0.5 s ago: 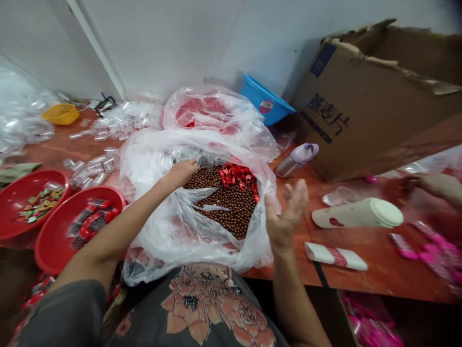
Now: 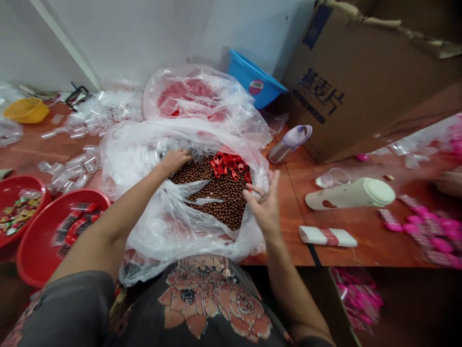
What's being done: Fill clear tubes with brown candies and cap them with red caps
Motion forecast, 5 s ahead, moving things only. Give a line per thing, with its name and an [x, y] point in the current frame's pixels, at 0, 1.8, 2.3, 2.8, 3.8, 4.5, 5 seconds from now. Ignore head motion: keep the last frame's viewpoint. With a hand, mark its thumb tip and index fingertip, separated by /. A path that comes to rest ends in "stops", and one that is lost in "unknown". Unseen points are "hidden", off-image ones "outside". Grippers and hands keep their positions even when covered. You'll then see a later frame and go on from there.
clear plastic tubes: hidden [234, 186] [224, 194] [221, 195] [217, 200] [224, 206] [222, 206]
red caps: hidden hidden hidden hidden [241, 191] [231, 198] [233, 202]
left hand: [185, 159]/[193, 160] [239, 192]/[235, 180] [227, 198]/[227, 186] [220, 198]/[221, 187] [223, 203]/[219, 194] [228, 211]/[225, 199] [227, 212]/[227, 200]

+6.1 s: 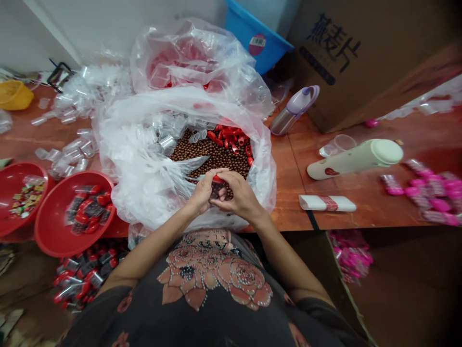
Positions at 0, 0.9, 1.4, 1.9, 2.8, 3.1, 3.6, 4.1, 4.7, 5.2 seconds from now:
clear plastic tubes: [217, 191] [215, 194] [209, 198] hidden hidden hidden hidden hidden hidden hidden
clear plastic tubes: hidden hidden hidden hidden [198, 153] [209, 170] [226, 159] [233, 154] [228, 168] [217, 175]
red caps: hidden hidden hidden hidden hidden [232, 145] [242, 188] [242, 183] [242, 158] [234, 167]
left hand: [217, 167]/[230, 169] [211, 165]/[230, 176] [200, 169]/[224, 180] [75, 180]/[79, 170] [198, 147]/[202, 145] [210, 172]/[210, 162] [227, 162]/[225, 156] [234, 157]/[228, 150] [225, 171]/[229, 163] [215, 177]/[219, 168]
right hand: [214, 199]/[217, 175] [210, 204]/[216, 172] [207, 208]/[210, 179] [208, 201]/[204, 177] [234, 164]/[229, 156] [230, 153]/[228, 141] [241, 188]/[241, 188] [245, 187]/[242, 173] [243, 164]/[238, 153] [235, 171]/[231, 162]

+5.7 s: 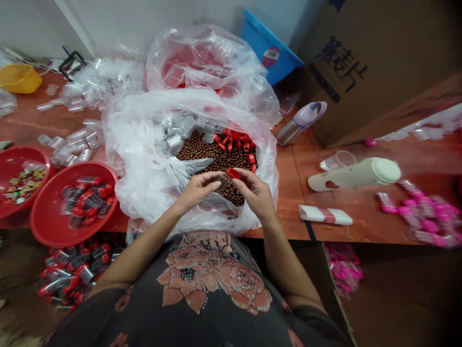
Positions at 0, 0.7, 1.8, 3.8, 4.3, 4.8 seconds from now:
red caps: [233, 174] [226, 178] [224, 178] hidden hidden hidden
clear plastic tubes: hidden hidden hidden hidden [209, 137] [215, 169]
left hand: [222, 184]/[227, 174] [221, 188]/[225, 177] [221, 187]/[221, 177] [50, 180]/[73, 181] [217, 140]/[210, 136] [213, 166]/[217, 164]
right hand: [235, 180]/[231, 168] [227, 190]/[226, 174] [215, 198]/[232, 169] [209, 197]/[208, 176] [244, 175]/[239, 172] [248, 163]/[249, 154]

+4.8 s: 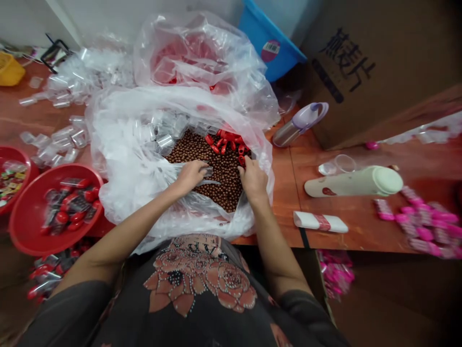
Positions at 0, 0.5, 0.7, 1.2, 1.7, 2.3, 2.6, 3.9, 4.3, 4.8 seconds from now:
clear plastic tubes: [207, 173] [230, 169] [234, 167] [224, 166] [209, 172] [211, 181] [211, 186] [214, 192] [216, 195] [211, 200]
red caps: [243, 158] [252, 178] [251, 180] [236, 186] [242, 176] [244, 178] [235, 177] [220, 186] [224, 188] [217, 189]
left hand: [205, 170]/[209, 167] [231, 174]/[232, 168] [236, 173]/[235, 167] [225, 171]/[224, 162] [211, 179]/[209, 165] [211, 186]/[216, 176] [210, 192]/[216, 182] [215, 198]/[220, 186] [216, 192]/[222, 188] [213, 175]/[227, 191]
right hand: [242, 167]/[244, 157] [248, 178]/[258, 163] [249, 181]/[257, 167] [235, 187]/[237, 179] [236, 184]/[239, 170] [237, 180]/[245, 175] [236, 178]/[239, 170] [221, 196]/[220, 185] [211, 205]/[220, 184] [209, 206]/[214, 185]

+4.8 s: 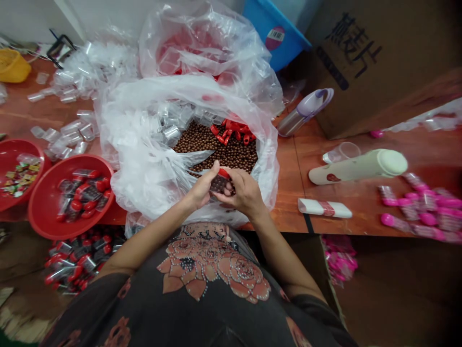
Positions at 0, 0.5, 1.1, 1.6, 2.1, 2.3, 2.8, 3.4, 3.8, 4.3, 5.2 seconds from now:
red caps: [224, 173] [223, 174] [225, 174] [217, 181] hidden hidden hidden hidden hidden hidden hidden
clear plastic tubes: hidden hidden hidden hidden hidden hidden [205, 122] [213, 162] [229, 163] [237, 162] [225, 172]
red caps: hidden hidden hidden hidden hidden hidden hidden [235, 133] [253, 167] [258, 167] [249, 168]
left hand: [220, 160]/[234, 176] [218, 166]/[232, 163] [218, 157]/[236, 177] [220, 167]/[229, 169] [59, 153]/[51, 129] [138, 127]/[143, 116] [203, 129]/[210, 121] [215, 162]/[208, 156] [235, 166]/[228, 161] [241, 168]/[237, 156] [225, 177]/[226, 169]
right hand: [217, 191]/[222, 170] [226, 186]/[232, 168] [210, 194]/[223, 163] [205, 200]/[213, 171] [246, 186]/[239, 183] [244, 190]/[236, 185] [241, 167]/[232, 162] [232, 138]/[231, 131] [255, 170]/[258, 156] [255, 170]/[257, 160] [242, 169]/[243, 159]

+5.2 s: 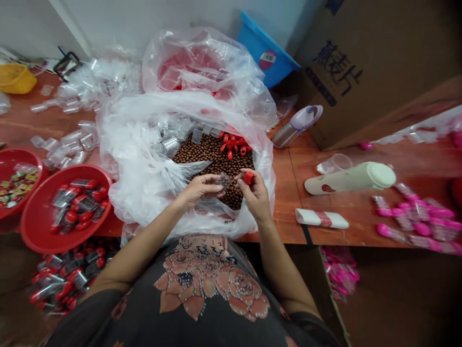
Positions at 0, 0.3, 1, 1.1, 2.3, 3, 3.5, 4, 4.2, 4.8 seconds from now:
clear plastic tubes: [223, 182] [224, 183] [222, 184] [224, 183] [220, 198] [218, 199] [213, 203] hidden hidden hidden
red caps: [247, 178] [242, 179] [244, 176] [242, 174] [222, 188] [222, 187] [215, 191] hidden hidden hidden
left hand: [223, 187]/[224, 179] [221, 189]/[225, 179] [221, 188]/[223, 181] [222, 188]/[224, 182] [223, 175]/[229, 178] [212, 172]/[233, 183] [213, 181]/[223, 189] [24, 179]/[44, 174] [111, 154]/[115, 151] [173, 151]/[179, 149]
right hand: [239, 179]/[240, 170] [235, 182]/[234, 172] [239, 180]/[238, 167] [240, 180]/[236, 168] [217, 204]/[219, 183] [214, 205]/[220, 181] [205, 210]/[210, 182] [213, 200]/[209, 183] [220, 184]/[215, 177] [229, 156]/[230, 152]

